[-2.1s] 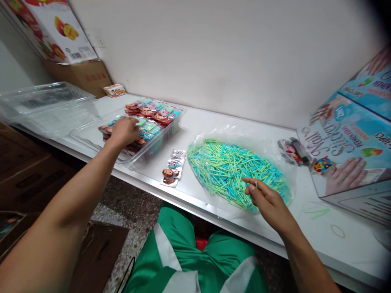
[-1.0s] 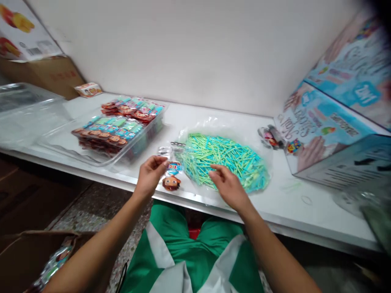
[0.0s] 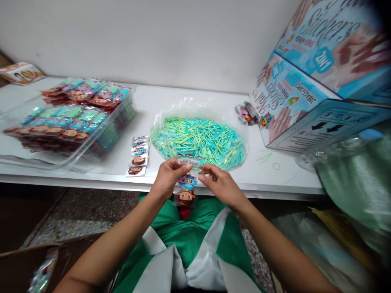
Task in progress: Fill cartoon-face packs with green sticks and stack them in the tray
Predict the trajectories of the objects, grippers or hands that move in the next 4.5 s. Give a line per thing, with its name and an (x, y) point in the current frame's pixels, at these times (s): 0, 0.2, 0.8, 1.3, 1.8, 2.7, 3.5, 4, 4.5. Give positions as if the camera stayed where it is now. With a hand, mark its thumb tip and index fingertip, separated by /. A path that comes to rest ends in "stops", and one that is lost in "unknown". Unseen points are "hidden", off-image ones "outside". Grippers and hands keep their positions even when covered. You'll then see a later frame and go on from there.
cartoon-face pack: (186, 184) (184, 170) (180, 182) (182, 166) (184, 150) (185, 136) (188, 131) (193, 151) (182, 162)
cartoon-face pack: (190, 186) (199, 168) (182, 152) stops
bunch of green sticks: hidden hidden hidden hidden (207, 138) (201, 138) (208, 134) (203, 140) (201, 147)
left hand: (191, 165)/(186, 164) (190, 155)/(187, 155) (188, 161)/(188, 163) (189, 171)/(186, 178) (184, 158)/(184, 163) (191, 114)/(192, 117) (188, 115)/(191, 119) (188, 132)/(191, 136) (191, 152)/(190, 154)
right hand: (202, 178)/(200, 172) (202, 150)/(203, 157) (202, 157)/(210, 159) (204, 142)/(209, 148) (203, 134)/(207, 138) (198, 141)/(202, 147) (206, 128)/(204, 136) (213, 129)/(206, 134) (200, 150)/(205, 155)

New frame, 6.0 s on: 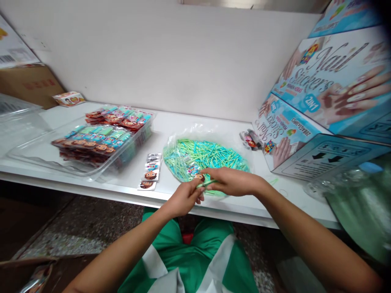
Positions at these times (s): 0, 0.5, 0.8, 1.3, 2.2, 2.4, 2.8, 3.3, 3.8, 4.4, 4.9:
cartoon-face pack: (199, 192) (193, 209) (195, 208) (199, 210) (200, 213) (200, 213) (200, 213) (198, 212) (194, 199) (194, 182) (158, 162)
bunch of green sticks: (205, 183) (201, 179) (203, 180) (204, 183) (206, 186) (206, 186) (206, 186) (205, 186) (200, 178) (197, 183) (164, 157)
left hand: (207, 190)/(209, 192) (206, 186)/(208, 192) (206, 185)/(209, 189) (208, 187)/(210, 192) (210, 190)/(213, 195) (209, 190)/(212, 195) (209, 191)/(211, 198) (209, 190)/(212, 196) (201, 181)/(207, 184) (200, 193)/(202, 180) (165, 168)/(161, 161)
right hand: (208, 188)/(201, 181) (206, 171)/(203, 172) (210, 179)/(210, 185) (210, 179)/(210, 181) (211, 182)/(209, 184) (211, 183)/(209, 181) (208, 180)/(208, 182) (209, 182)/(207, 181) (207, 181)/(207, 171) (211, 175)/(200, 171) (209, 170)/(206, 160)

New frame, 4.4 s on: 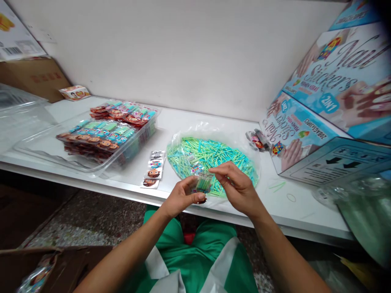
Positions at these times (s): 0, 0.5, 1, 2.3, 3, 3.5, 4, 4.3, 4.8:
cartoon-face pack: (201, 186) (163, 162) (74, 117) (91, 128) (91, 128) hidden hidden hidden hidden
cartoon-face pack: (197, 168) (197, 168) (197, 168) (197, 168) (205, 177) (200, 188) (201, 190) (203, 199) (200, 199)
bunch of green sticks: (202, 185) (168, 156) (79, 109) hidden hidden hidden hidden hidden hidden
left hand: (206, 195)/(207, 181) (169, 168)/(165, 160) (86, 117)/(67, 108) (173, 159)/(170, 159) (208, 161)/(206, 160) (207, 171)/(205, 169) (211, 176)/(211, 179) (213, 179)/(212, 180) (209, 178)/(209, 181)
right hand: (218, 178)/(207, 172) (216, 171)/(212, 161) (212, 174)/(210, 165) (204, 174)/(207, 168) (211, 176)/(211, 183) (223, 181)/(224, 185) (247, 190)/(254, 196) (246, 170)/(241, 169) (229, 156)/(231, 156)

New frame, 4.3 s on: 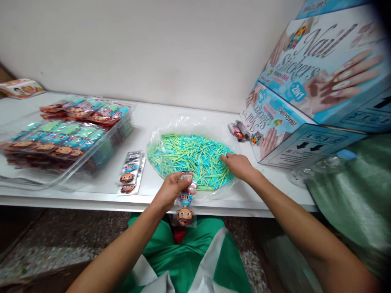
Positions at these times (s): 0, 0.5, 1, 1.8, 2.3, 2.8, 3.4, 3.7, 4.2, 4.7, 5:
cartoon-face pack: (185, 202) (183, 202) (183, 202) (191, 179) (183, 172) (190, 193) (186, 178) (186, 182) (183, 206) (186, 213) (183, 213)
bunch of blue sticks: hidden (212, 148) (216, 138) (207, 160) (203, 165) (200, 165) (198, 175) (196, 180) (194, 176) (188, 177) (187, 177)
left hand: (194, 178)/(194, 179) (191, 178)/(192, 180) (191, 177)/(191, 180) (193, 160)/(194, 161) (192, 158)/(192, 160) (199, 174)/(201, 172) (195, 178)/(192, 185) (194, 182)/(192, 188) (197, 187)/(196, 194) (197, 184)/(196, 188) (194, 184)/(196, 187)
right hand: (229, 164)/(224, 163) (212, 151)/(214, 151) (212, 139)/(212, 144) (204, 160)/(203, 167) (201, 170)/(203, 173) (201, 171)/(202, 173) (200, 183)/(199, 184) (201, 187)/(197, 187) (197, 182)/(189, 174) (189, 164)/(186, 166) (193, 176)/(193, 178)

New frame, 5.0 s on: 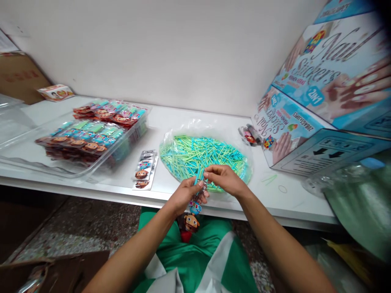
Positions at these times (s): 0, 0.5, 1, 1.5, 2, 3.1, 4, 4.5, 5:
cartoon-face pack: (195, 208) (196, 210) (198, 212) (197, 210) (198, 212) (197, 213) (196, 213) (197, 210) (195, 196)
left hand: (206, 182)/(207, 185) (207, 181)/(207, 187) (210, 183)/(210, 190) (207, 181)/(209, 186) (209, 183)/(210, 188) (209, 185)/(211, 191) (210, 186)/(211, 191) (209, 185)/(210, 192) (199, 175)/(202, 177)
right hand: (206, 175)/(204, 177) (210, 177)/(210, 179) (211, 174)/(207, 174) (215, 169)/(207, 169) (208, 174)/(205, 173) (211, 178)/(211, 180) (210, 178)/(210, 181) (219, 162)/(216, 165) (208, 173)/(207, 177)

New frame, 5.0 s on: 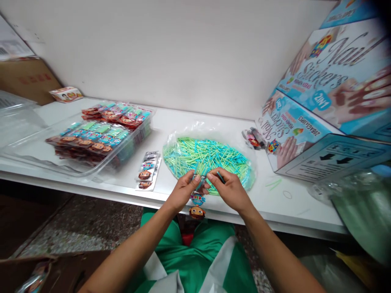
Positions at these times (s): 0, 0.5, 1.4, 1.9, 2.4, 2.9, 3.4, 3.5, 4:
cartoon-face pack: (197, 199) (201, 183) (62, 115) (62, 133) (65, 132) (65, 132) hidden hidden hidden
cartoon-face pack: (147, 168) (147, 168) (147, 168) (147, 168) (147, 168) (147, 169) (145, 168) (155, 172) (188, 208)
bunch of blue sticks: (199, 178) (200, 180) (70, 108) hidden hidden hidden hidden hidden hidden
single blue stick: (221, 177) (226, 174) (228, 173) (230, 173) (230, 169) (227, 177) (228, 179) (218, 180) (216, 193)
left hand: (201, 177)/(204, 179) (205, 188)/(204, 172) (76, 109)/(60, 101) (72, 128)/(64, 122) (73, 127)/(67, 126) (150, 163)/(140, 161) (146, 160)/(140, 160) (157, 163)/(151, 162) (195, 189)/(194, 191)
right hand: (210, 176)/(209, 180) (214, 170)/(211, 172) (217, 172)/(216, 175) (219, 174)/(218, 175) (221, 169)/(216, 168) (218, 177)/(214, 177) (216, 177)/(213, 179) (205, 180)/(204, 176) (209, 193)/(208, 198)

